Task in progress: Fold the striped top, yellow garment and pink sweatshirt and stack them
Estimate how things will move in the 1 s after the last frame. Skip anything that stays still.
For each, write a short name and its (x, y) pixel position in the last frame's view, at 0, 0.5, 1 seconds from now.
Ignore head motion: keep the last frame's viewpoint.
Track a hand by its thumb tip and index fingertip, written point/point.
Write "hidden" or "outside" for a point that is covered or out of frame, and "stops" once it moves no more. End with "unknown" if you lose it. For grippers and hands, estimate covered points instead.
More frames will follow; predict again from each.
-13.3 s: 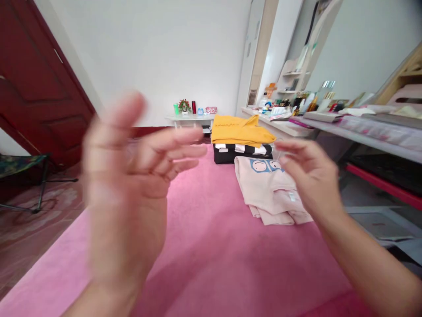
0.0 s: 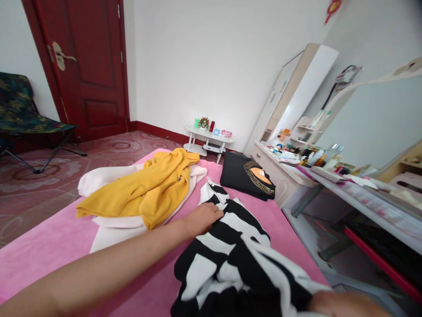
black and white striped top: (234, 260) (259, 169) (218, 254)
left hand: (212, 223)/(219, 221) (198, 145)/(192, 142) (155, 273)/(158, 264)

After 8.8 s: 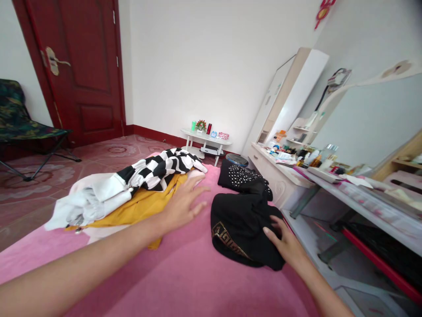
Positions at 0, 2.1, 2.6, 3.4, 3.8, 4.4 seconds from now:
black top with gold trim: (245, 229) (226, 260) (230, 284) (224, 226) (219, 229) (219, 202)
left hand: (205, 203)/(211, 191) (162, 260)/(181, 233) (146, 239)/(171, 204) (177, 250)/(192, 221) (169, 218)/(172, 214) (181, 242)/(193, 224)
right hand: (265, 228)/(268, 218) (256, 315)/(240, 279) (310, 260)/(289, 262) (244, 211)/(252, 191) (240, 207)/(245, 208) (218, 273)/(214, 255)

